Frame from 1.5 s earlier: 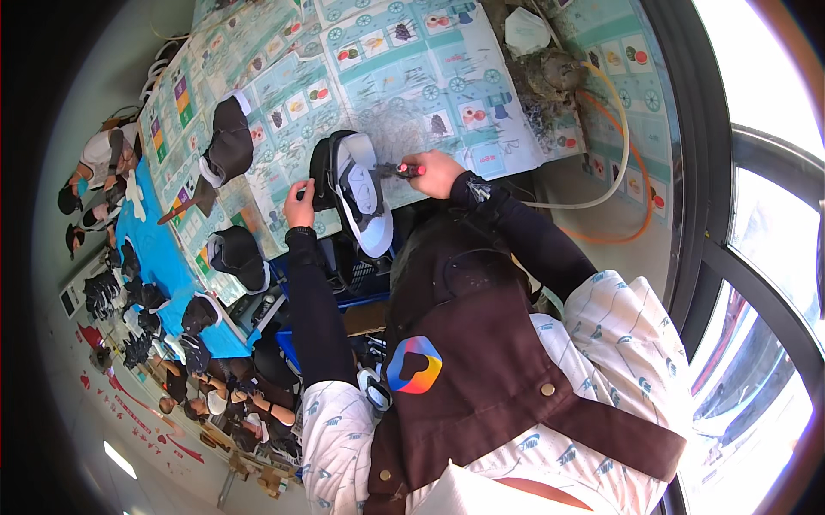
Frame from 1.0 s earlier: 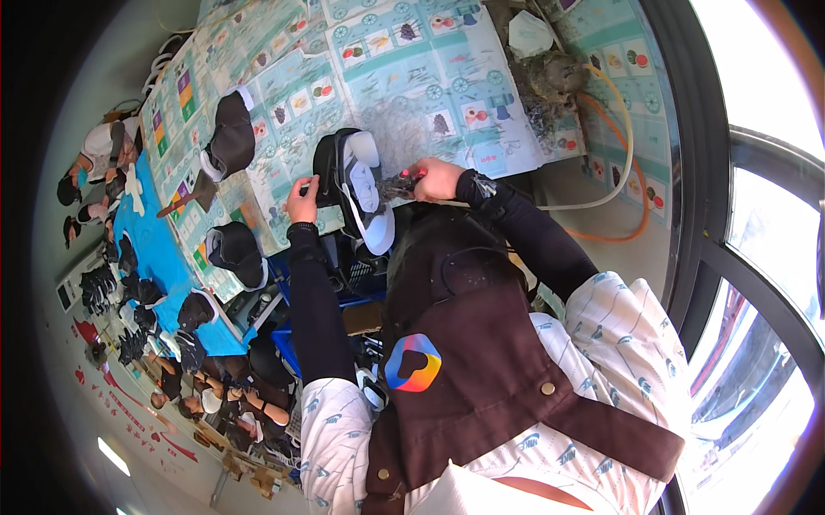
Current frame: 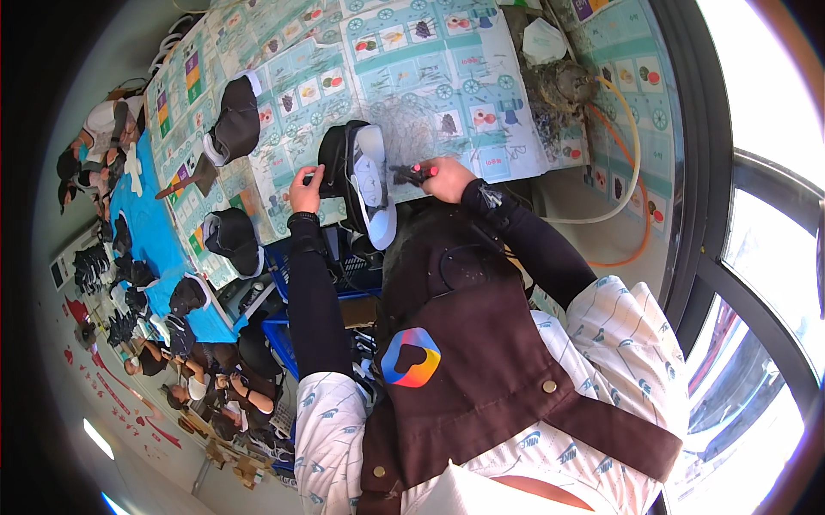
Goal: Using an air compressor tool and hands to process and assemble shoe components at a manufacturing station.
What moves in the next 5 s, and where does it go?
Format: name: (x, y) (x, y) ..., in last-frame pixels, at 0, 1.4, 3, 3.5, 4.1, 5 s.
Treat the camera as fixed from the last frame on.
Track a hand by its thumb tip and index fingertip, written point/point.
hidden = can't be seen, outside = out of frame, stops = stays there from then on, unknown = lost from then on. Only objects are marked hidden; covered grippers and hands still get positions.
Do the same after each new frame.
black and red air spray gun: (414, 174) (465, 122) (428, 158) (430, 155) (427, 134) (431, 138)
black shoe upper with white lining: (356, 180) (323, 171) (342, 129) (338, 135) (327, 109) (343, 143)
left hand: (322, 163)/(319, 166) (277, 158)/(274, 167) (379, 100)/(372, 99) (377, 106)/(369, 102) (350, 116)/(346, 95) (378, 155)/(367, 157)
right hand: (423, 178)/(419, 171) (469, 140)/(461, 129) (440, 164)/(433, 158) (440, 159)/(432, 154) (438, 150)/(431, 141) (442, 144)/(438, 139)

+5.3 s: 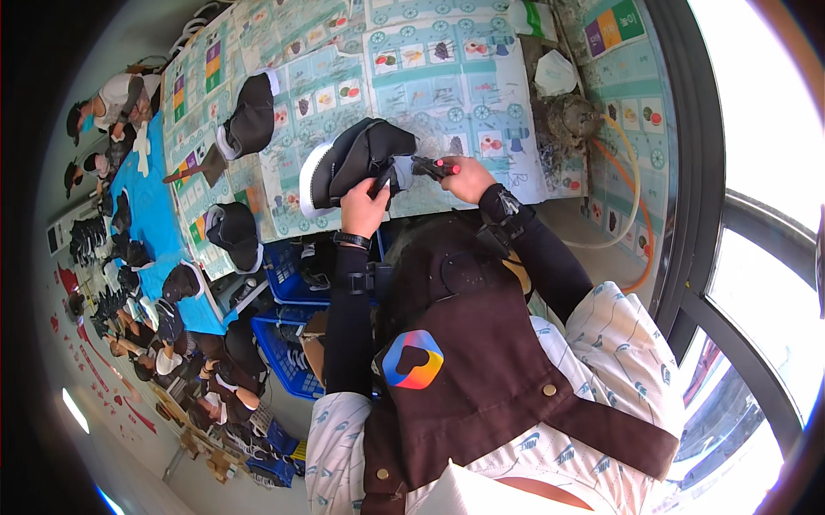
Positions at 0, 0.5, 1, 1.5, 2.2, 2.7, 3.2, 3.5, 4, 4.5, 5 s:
black and red air spray gun: (433, 169) (430, 175) (433, 168) (439, 171) (508, 147) (508, 147) (497, 136) (454, 168) (460, 179) (479, 175) (496, 167)
black shoe upper with white lining: (357, 162) (359, 166) (360, 168) (344, 161) (354, 167) (356, 174) (349, 160) (356, 151) (358, 153) (348, 149) (347, 143)
left hand: (388, 182)/(380, 180) (388, 192)/(381, 185) (393, 199)/(384, 187) (366, 183)/(360, 179) (293, 196)/(298, 182) (292, 198)/(298, 187) (306, 168)/(313, 167) (319, 157)/(324, 157) (317, 159)/(323, 159) (300, 162)/(305, 159) (292, 155)/(297, 150)
right hand: (444, 173)/(439, 168) (444, 176)/(440, 174) (442, 178)/(444, 173) (454, 182)/(453, 176) (405, 138)/(409, 138) (448, 144)/(454, 130) (489, 149)/(496, 133) (444, 178)/(435, 166) (452, 178)/(450, 167) (476, 172)/(473, 162) (476, 170)/(469, 157)

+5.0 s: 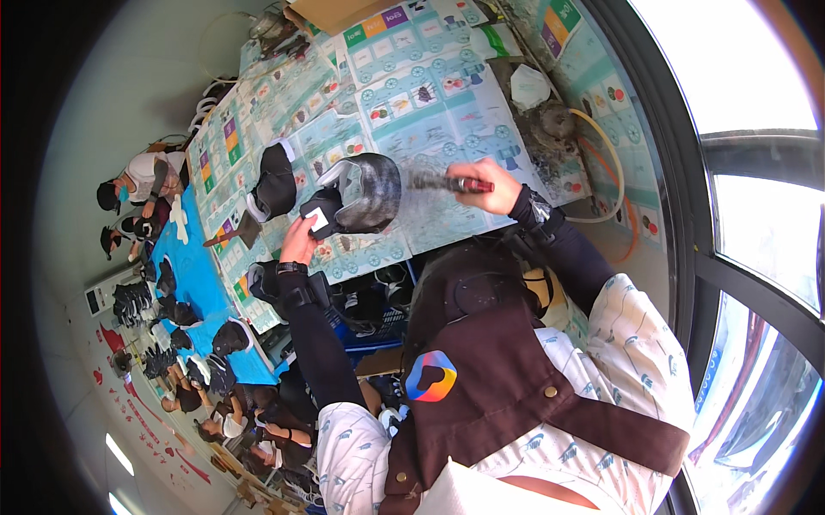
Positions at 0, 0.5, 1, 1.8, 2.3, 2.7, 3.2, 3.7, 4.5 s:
black and red air spray gun: (458, 184) (459, 190) (451, 192) (464, 176) (474, 159) (487, 151) (472, 158) (490, 158) (490, 158)
black shoe upper with white lining: (358, 194) (353, 193) (367, 185) (365, 196) (349, 226) (315, 310) (274, 362) (251, 368) (251, 368)
left hand: (313, 211)/(317, 207) (311, 201)/(313, 193) (328, 186)/(329, 177) (325, 197)/(326, 190) (308, 247)/(312, 245) (308, 337)/(310, 333) (267, 377)/(271, 373) (264, 343)/(265, 343) (257, 288)/(250, 286)
right hand: (465, 194)/(456, 184) (475, 194)/(466, 186) (472, 200)/(459, 193) (481, 184)/(469, 176) (480, 172)/(472, 157) (481, 158)/(476, 141) (454, 173)/(450, 164) (436, 184)/(433, 174) (373, 246)/(362, 229)

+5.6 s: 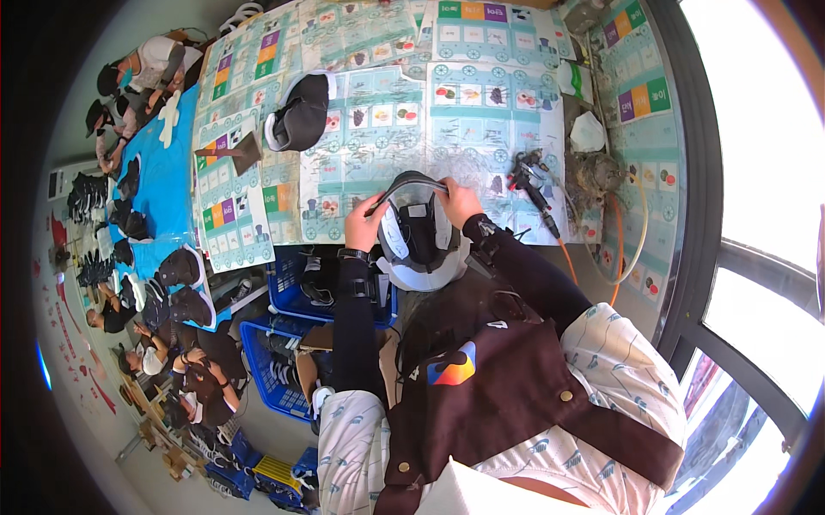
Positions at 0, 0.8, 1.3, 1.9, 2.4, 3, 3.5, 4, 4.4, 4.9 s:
black and red air spray gun: (528, 180) (528, 180) (528, 180) (528, 180) (528, 180) (528, 180) (525, 168) (494, 197) (489, 209) (489, 195)
black shoe upper with white lining: (420, 232) (420, 232) (419, 231) (415, 217) (401, 166) (422, 181) (416, 180) (421, 179) stops
left hand: (386, 202)/(382, 191) (385, 200)/(384, 198) (382, 193)/(379, 195) (370, 171)/(381, 171) (382, 179)/(402, 171) (389, 163)/(394, 160) (390, 162)/(386, 159) (395, 161)/(387, 159) stops
right hand: (436, 187)/(442, 182) (435, 186)/(439, 185) (434, 183)/(438, 183) (425, 196)/(415, 164) (450, 179)/(459, 168) (457, 214)/(460, 220) (526, 182)/(530, 170) (503, 209)/(498, 201) (502, 216)/(495, 208) (497, 206)/(490, 195)

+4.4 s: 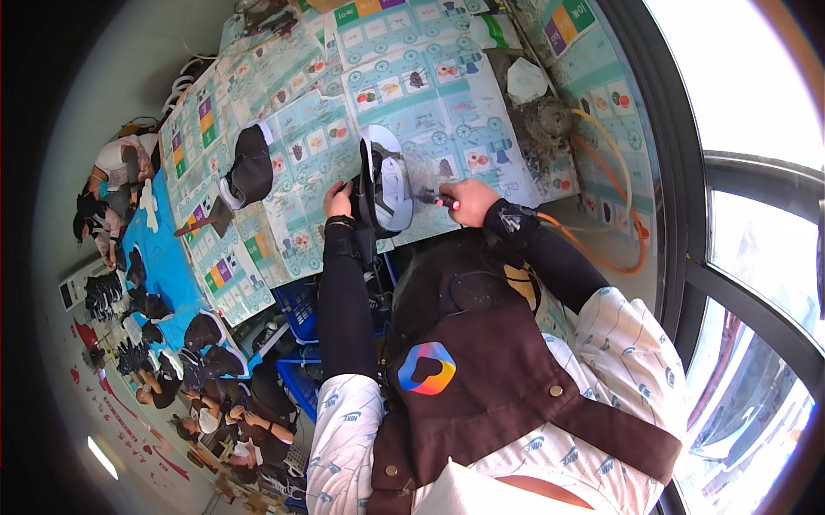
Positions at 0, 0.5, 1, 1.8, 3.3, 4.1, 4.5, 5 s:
black and red air spray gun: (437, 198) (429, 187) (421, 211) (430, 186) (423, 210) (426, 209) (422, 223) (440, 202)
black shoe upper with white lining: (383, 183) (383, 181) (382, 183) (384, 183) (370, 191) (367, 194) (368, 198) (374, 213)
left hand: (348, 177)/(341, 176) (349, 177)/(342, 177) (348, 178)/(342, 177) (343, 176)/(343, 179) (332, 187)/(331, 181) (337, 187)/(337, 185) (338, 190)/(335, 177) (348, 179)/(339, 184)
right hand: (453, 201)/(445, 195) (441, 194)/(433, 185) (438, 208)/(428, 202) (444, 198)/(436, 188) (437, 217)/(430, 208) (438, 219)/(434, 209) (434, 228)/(429, 220) (447, 212)/(442, 200)

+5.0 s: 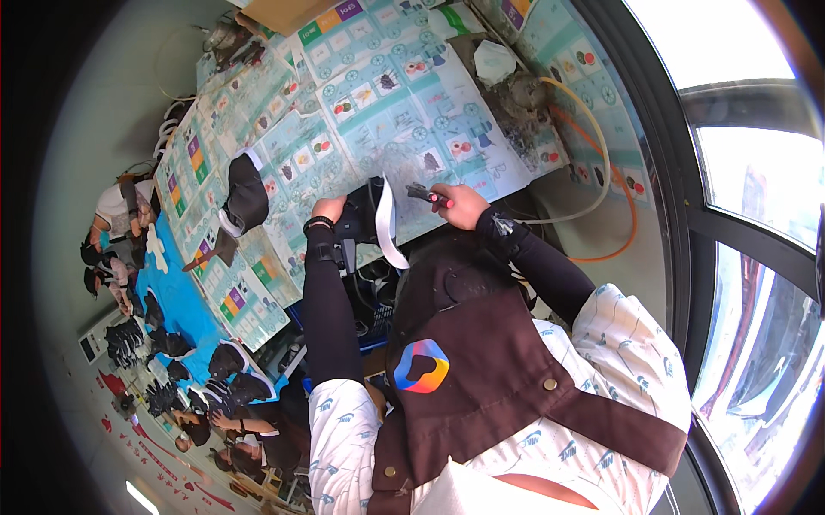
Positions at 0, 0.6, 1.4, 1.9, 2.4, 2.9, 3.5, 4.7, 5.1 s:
black and red air spray gun: (428, 196) (406, 192) (405, 203) (405, 202) (411, 193) (410, 211) (409, 199) (408, 208) (409, 207)
right hand: (438, 205)/(431, 194) (419, 199)/(413, 192) (421, 205)/(416, 197) (418, 209)/(415, 200) (424, 206)/(421, 197) (420, 210)/(417, 207) (419, 206)/(414, 202) (418, 211)/(413, 206) (419, 218)/(414, 210)

